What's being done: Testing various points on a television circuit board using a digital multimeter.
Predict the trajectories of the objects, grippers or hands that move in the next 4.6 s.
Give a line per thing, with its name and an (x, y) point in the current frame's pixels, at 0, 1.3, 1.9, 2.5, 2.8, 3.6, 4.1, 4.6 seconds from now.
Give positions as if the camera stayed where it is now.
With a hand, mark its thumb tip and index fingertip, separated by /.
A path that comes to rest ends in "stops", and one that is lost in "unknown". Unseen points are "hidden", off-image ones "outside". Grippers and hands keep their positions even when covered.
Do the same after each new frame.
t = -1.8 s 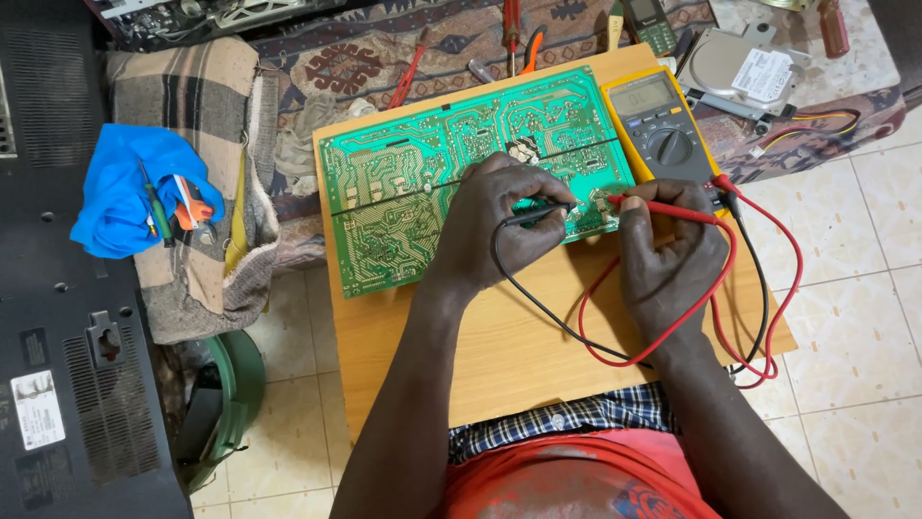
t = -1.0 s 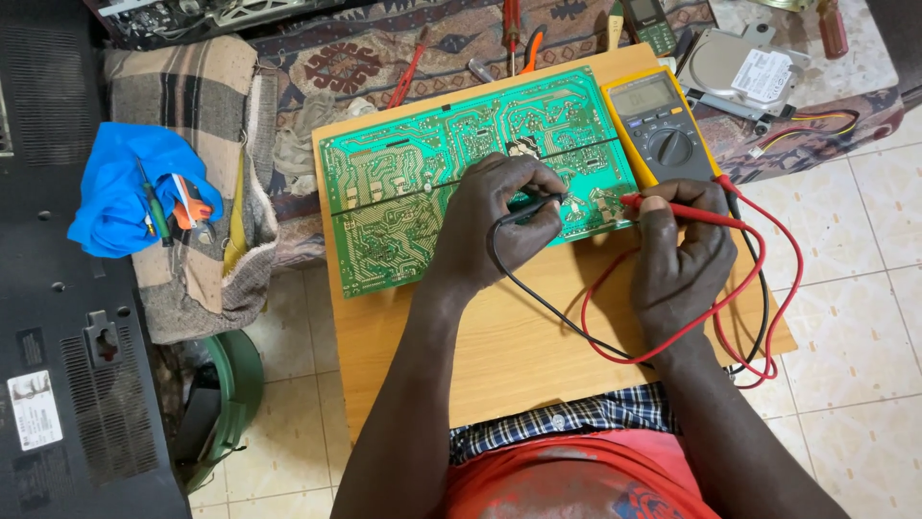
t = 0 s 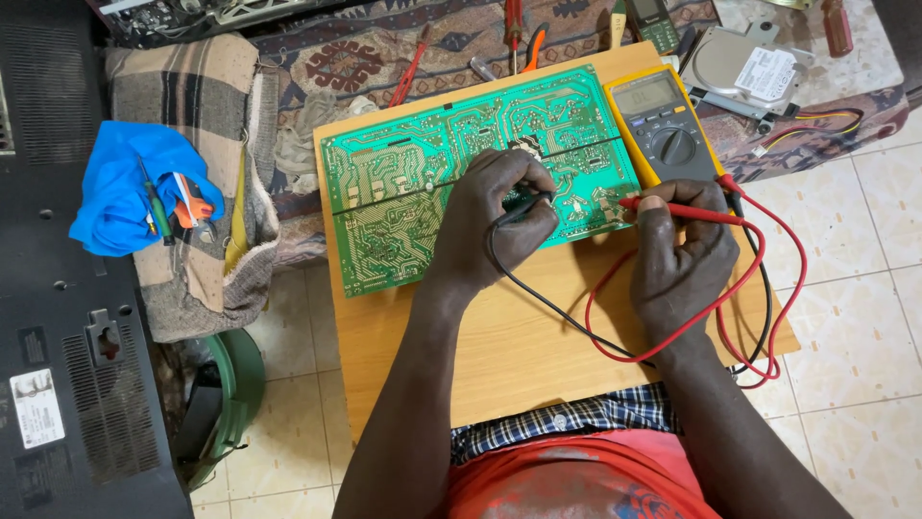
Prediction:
red multimeter probe: (676, 209) (634, 211) (631, 211) (629, 210) (629, 209) (701, 201) (662, 206) (663, 203)
left hand: (543, 203)/(552, 193) (537, 203)/(543, 200) (536, 207)/(536, 210) (534, 201)/(533, 207) (534, 199)/(533, 205) (539, 201)/(548, 193) (552, 194)/(559, 180) (550, 195)/(559, 181)
right hand: (650, 196)/(644, 202) (603, 201)/(607, 201) (604, 197)/(608, 196) (605, 195)/(609, 195) (607, 195)/(610, 196) (693, 195)/(681, 200) (639, 193)/(645, 190) (640, 189)/(643, 185)

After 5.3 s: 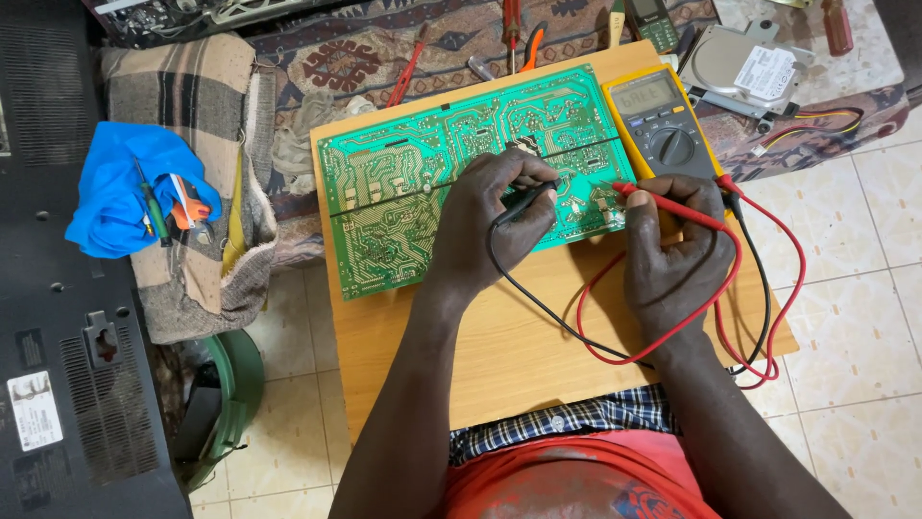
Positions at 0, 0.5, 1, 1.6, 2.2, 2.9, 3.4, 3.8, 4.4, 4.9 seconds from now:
red multimeter probe: (661, 203) (661, 201) (662, 201) (660, 201) (650, 200) (621, 209) (601, 206) (603, 202) (605, 195) (607, 192)
left hand: (547, 194)/(555, 180) (546, 193)/(555, 180) (549, 193)/(556, 180) (550, 193)/(556, 178) (551, 191)/(557, 169) (555, 183)/(575, 160) (555, 188)/(578, 178) stops
right hand: (639, 189)/(643, 187) (643, 188)/(644, 185) (640, 188)/(642, 187) (640, 187)/(639, 186) (625, 188)/(629, 184) (607, 203)/(614, 191) (582, 212)/(591, 194) (661, 153)/(673, 141) (664, 138)/(677, 148) (677, 146)/(666, 134)

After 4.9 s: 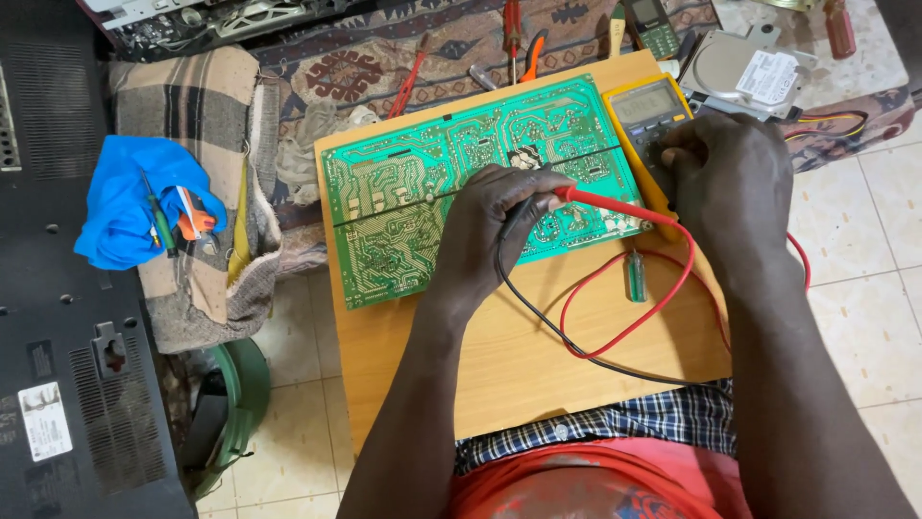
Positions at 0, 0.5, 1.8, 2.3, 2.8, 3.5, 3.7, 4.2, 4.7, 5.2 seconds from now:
red multimeter probe: (608, 203) (609, 205) (633, 216) (579, 202) (594, 192) (609, 194) (641, 189) (687, 206) (669, 254) hidden
black multimeter probe: (516, 218) (518, 218) (525, 222) (531, 200) (550, 214) (574, 246) (630, 254) (674, 218) (660, 271) hidden
left hand: (554, 195)/(574, 186) (556, 196)/(575, 183) (555, 182)/(573, 156) (526, 185)/(546, 121) (559, 207)/(576, 141) (568, 213)/(572, 139) (554, 207)/(564, 156) (549, 196)/(558, 165) (546, 196)/(555, 163) (550, 189)/(554, 169)
right hand: (678, 154)/(668, 143) (687, 156)/(662, 152) (592, 195)/(585, 158) (576, 211)/(563, 150) (572, 211)/(578, 146) (580, 199)/(596, 144) (611, 193)/(625, 138) (659, 224)/(673, 184) (656, 211)/(690, 173) (563, 131)/(588, 101)

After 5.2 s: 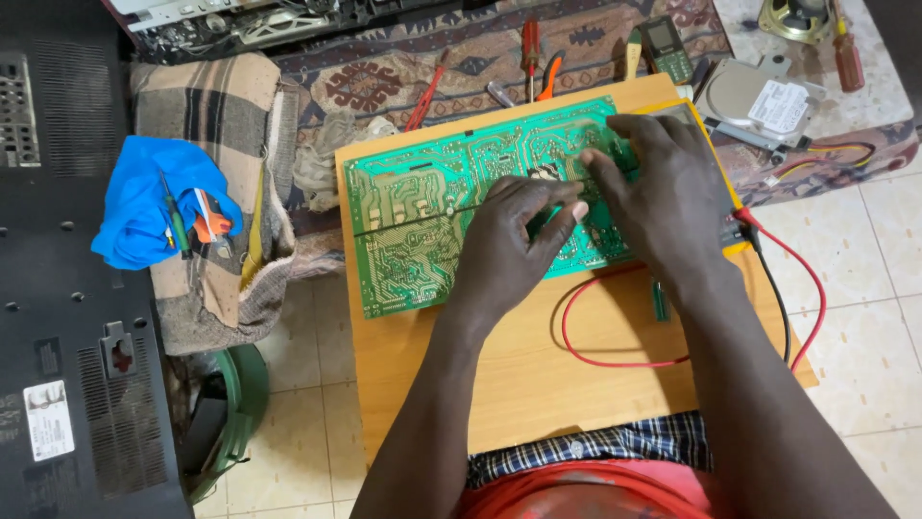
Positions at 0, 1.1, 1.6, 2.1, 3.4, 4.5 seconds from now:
green circuit board: (497, 203) (497, 203) (485, 194) (485, 189) (492, 153) (490, 122)
left hand: (579, 210)/(581, 190) (563, 199)/(559, 203) (398, 167)/(352, 153) (361, 150)/(345, 164) (348, 105)/(340, 115) (352, 65)/(359, 74)
right hand: (589, 153)/(613, 125) (554, 130)/(580, 117) (553, 106)/(577, 94) (554, 98)/(580, 82) (643, 57)/(646, 26) (648, 12)/(621, 37)

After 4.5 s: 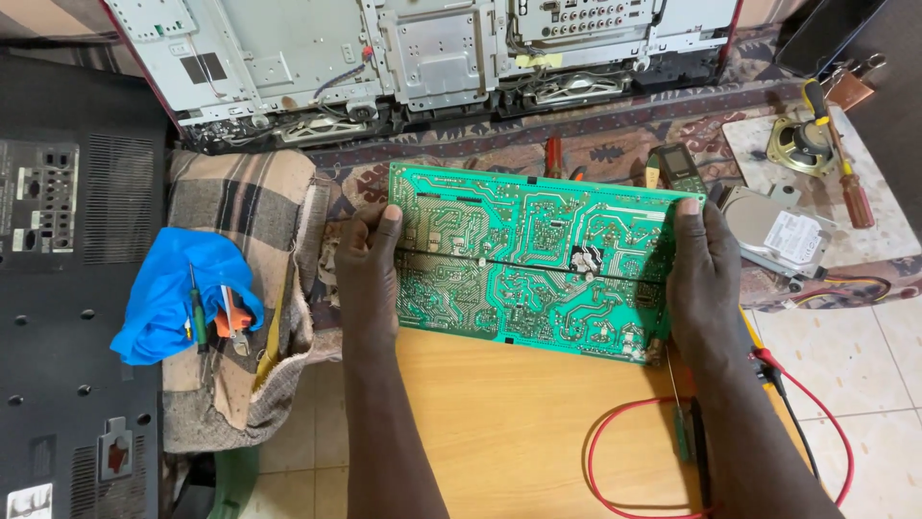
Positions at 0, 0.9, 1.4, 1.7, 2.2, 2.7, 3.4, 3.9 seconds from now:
left hand: (398, 205)/(403, 209) (391, 230)/(407, 240) (396, 228)/(409, 232) (397, 229)/(410, 238) (399, 224)/(407, 241) (401, 221)/(407, 246) (398, 222)/(405, 244) (396, 220)/(390, 258)
right hand: (684, 194)/(652, 198) (698, 190)/(658, 212) (693, 194)/(654, 209) (693, 201)/(665, 211) (696, 204)/(666, 218) (698, 204)/(666, 226) (686, 192)/(660, 220) (688, 199)/(659, 201)

